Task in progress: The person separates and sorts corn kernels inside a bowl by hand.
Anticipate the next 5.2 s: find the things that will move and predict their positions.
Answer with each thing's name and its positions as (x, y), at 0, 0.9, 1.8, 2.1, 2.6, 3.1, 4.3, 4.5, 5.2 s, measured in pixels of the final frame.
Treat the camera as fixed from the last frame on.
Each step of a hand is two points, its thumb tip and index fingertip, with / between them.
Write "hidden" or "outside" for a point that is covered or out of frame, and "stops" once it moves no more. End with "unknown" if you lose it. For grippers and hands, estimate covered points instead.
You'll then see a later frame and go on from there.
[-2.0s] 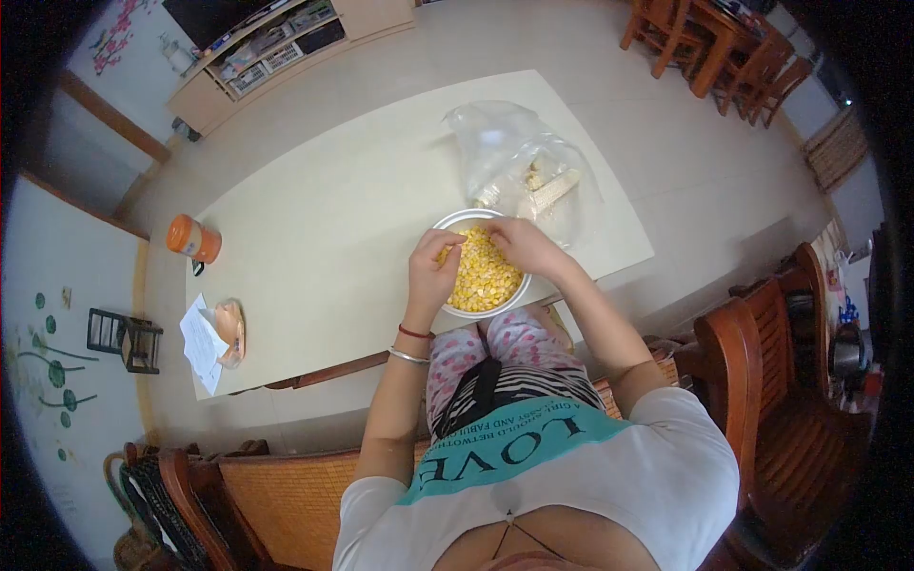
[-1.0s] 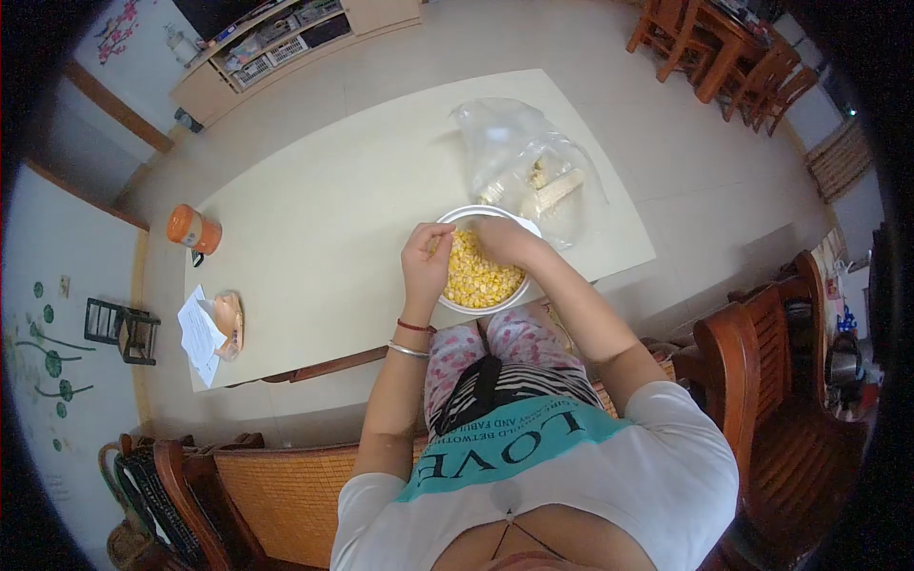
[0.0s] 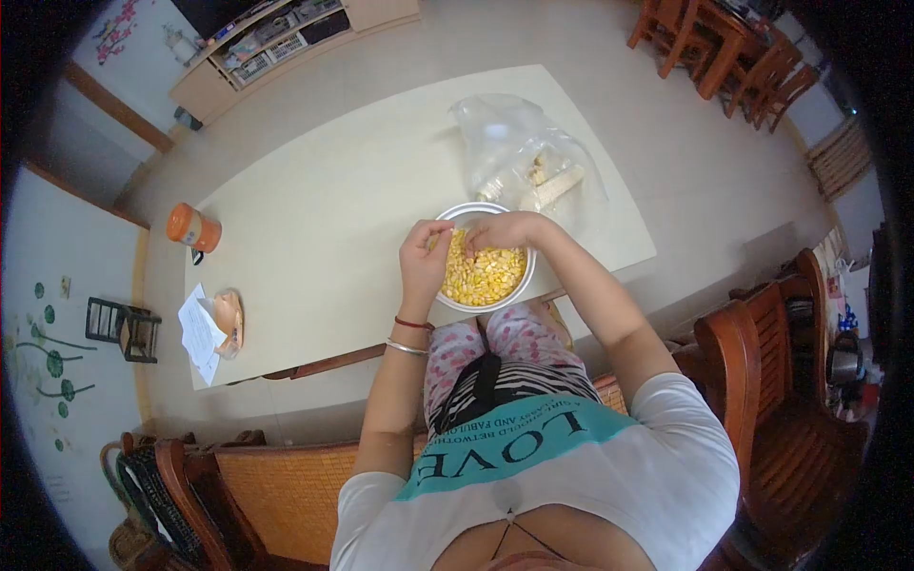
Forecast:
left hand: (447, 232)/(449, 228) (449, 239)/(454, 234) (478, 269)/(477, 260) (476, 265)/(473, 260) (515, 205)/(511, 197) (508, 188)/(510, 184) (468, 248)/(466, 238) (483, 262)/(481, 243) (490, 255)/(491, 243)
right hand: (471, 251)/(470, 257) (466, 249)/(463, 255) (469, 248)/(464, 254) (466, 245)/(459, 248) (464, 239)/(454, 230) (464, 247)/(448, 227) (461, 233)/(457, 244) stops

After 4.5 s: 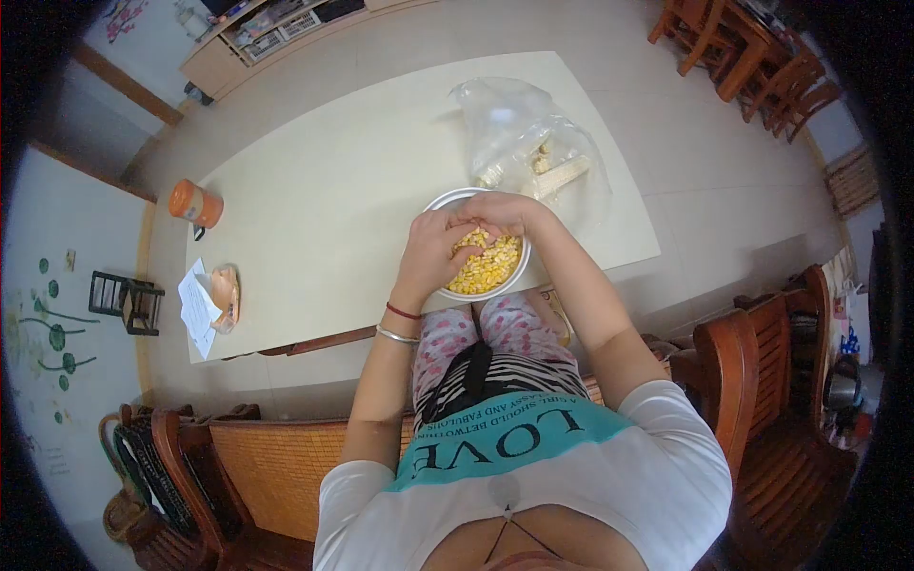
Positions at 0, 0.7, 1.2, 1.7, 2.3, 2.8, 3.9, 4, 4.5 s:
left hand: (476, 250)/(474, 230) (483, 243)/(485, 231) (480, 241)/(478, 227) (469, 231)/(466, 224) (451, 223)/(449, 216) stops
right hand: (458, 216)/(455, 229) (455, 214)/(450, 228) (452, 203)/(448, 220) (452, 208)/(454, 223) (462, 218)/(459, 220) (459, 221)/(458, 220) (529, 298)/(514, 285) (609, 406)/(588, 405) (674, 567)/outside

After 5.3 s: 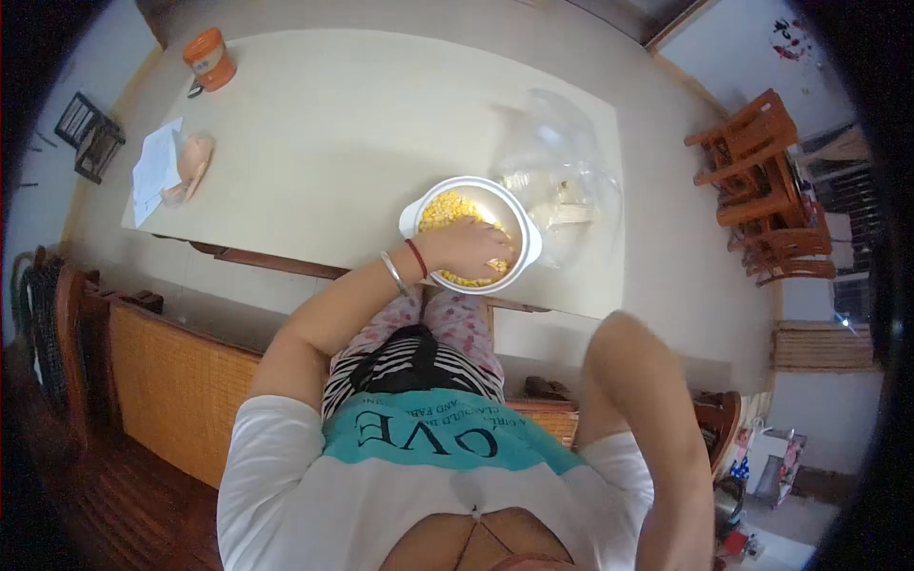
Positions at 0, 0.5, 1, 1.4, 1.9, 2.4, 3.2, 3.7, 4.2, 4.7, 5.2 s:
left hand: (494, 274)/(505, 262) (484, 243)/(485, 238) (487, 252)/(486, 245) (468, 235)/(466, 233) (502, 268)/(506, 256) (489, 260)/(490, 252) (481, 265)/(491, 255) (462, 224)/(480, 205) (452, 214)/(472, 194) (439, 204)/(456, 177) (434, 199)/(453, 180)
right hand: outside (465, 310)/(473, 304) (458, 302)/(469, 302) (452, 309)/(462, 306) (453, 316)/(461, 308) (453, 326)/(463, 319) (457, 322)/(465, 317) (480, 248)/(491, 238) (463, 245)/(474, 238) (466, 208)/(468, 205) (494, 240)/(490, 235)

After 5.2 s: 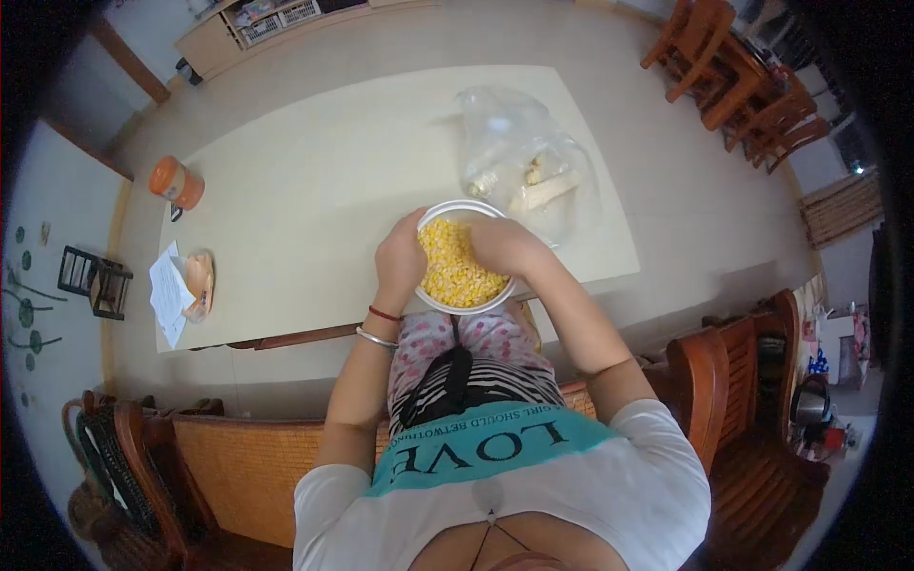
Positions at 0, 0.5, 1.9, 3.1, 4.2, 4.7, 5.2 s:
left hand: (413, 233)/(423, 209) (413, 237)/(425, 211) (414, 236)/(426, 211) (413, 235)/(423, 211) (413, 234)/(423, 212) (415, 231)/(424, 213) (458, 249)/(459, 240)
right hand: (482, 247)/(478, 244) (446, 238)/(434, 234) (477, 268)/(479, 270) (457, 269)/(456, 269) (486, 257)/(485, 253) (484, 272)/(479, 266) (468, 245)/(467, 247)

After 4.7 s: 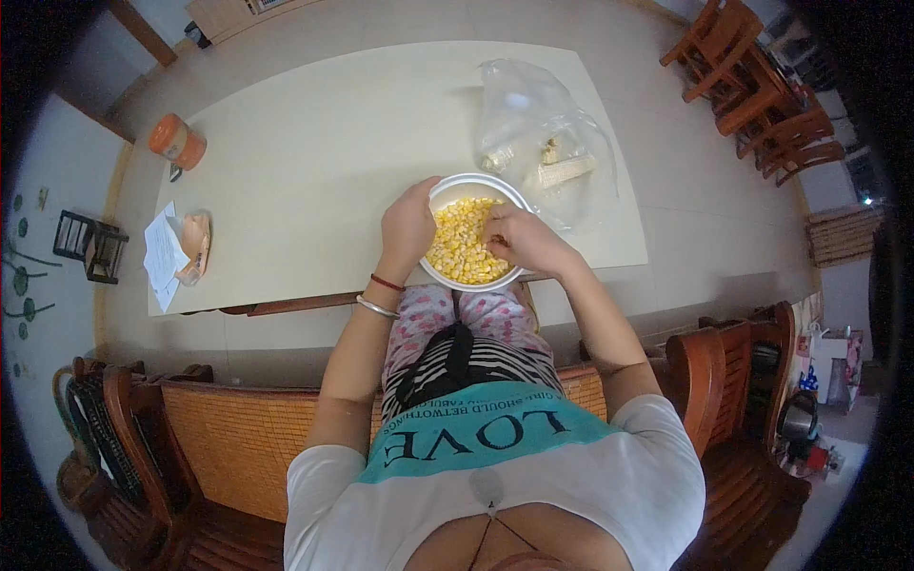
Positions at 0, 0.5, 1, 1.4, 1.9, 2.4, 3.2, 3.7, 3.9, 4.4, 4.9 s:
left hand: (426, 199)/(437, 181) (470, 221)/(472, 211) (461, 214)/(467, 210) (471, 231)/(469, 228) (471, 217)/(468, 207) (470, 216)/(473, 206) (468, 215)/(467, 206) stops
right hand: (495, 247)/(489, 241) (480, 218)/(479, 220) (517, 195)/(515, 194) (512, 196)/(510, 195) (483, 212)/(481, 210) (474, 216)/(476, 216) (477, 213)/(475, 220) (477, 217)/(473, 222) (477, 218)/(475, 224) (480, 219)/(476, 224) (476, 213)/(474, 219)

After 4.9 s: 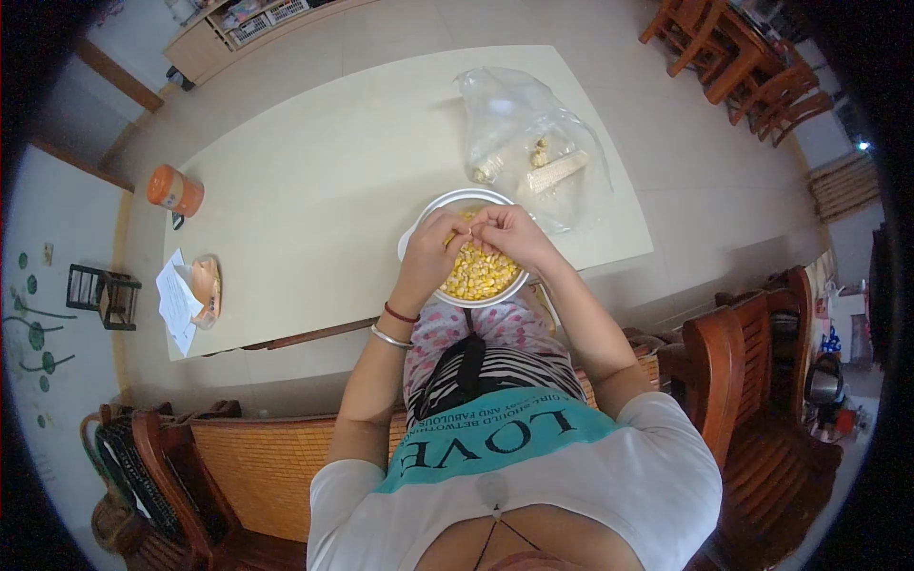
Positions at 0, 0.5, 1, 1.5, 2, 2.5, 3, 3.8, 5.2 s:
left hand: (465, 236)/(461, 230) (468, 239)/(463, 232) (467, 237)/(463, 232) (466, 234)/(459, 230) (472, 247)/(474, 243) (481, 261)/(481, 253) (453, 225)/(451, 221) (460, 230)/(461, 222) (454, 223)/(452, 217)
right hand: (472, 229)/(470, 235) (476, 236)/(474, 241) (475, 237)/(471, 239) (500, 218)/(496, 217) (567, 177)/(571, 178) (536, 207)/(533, 201) (498, 259)/(500, 254) (472, 228)/(468, 230) (486, 216)/(481, 219)

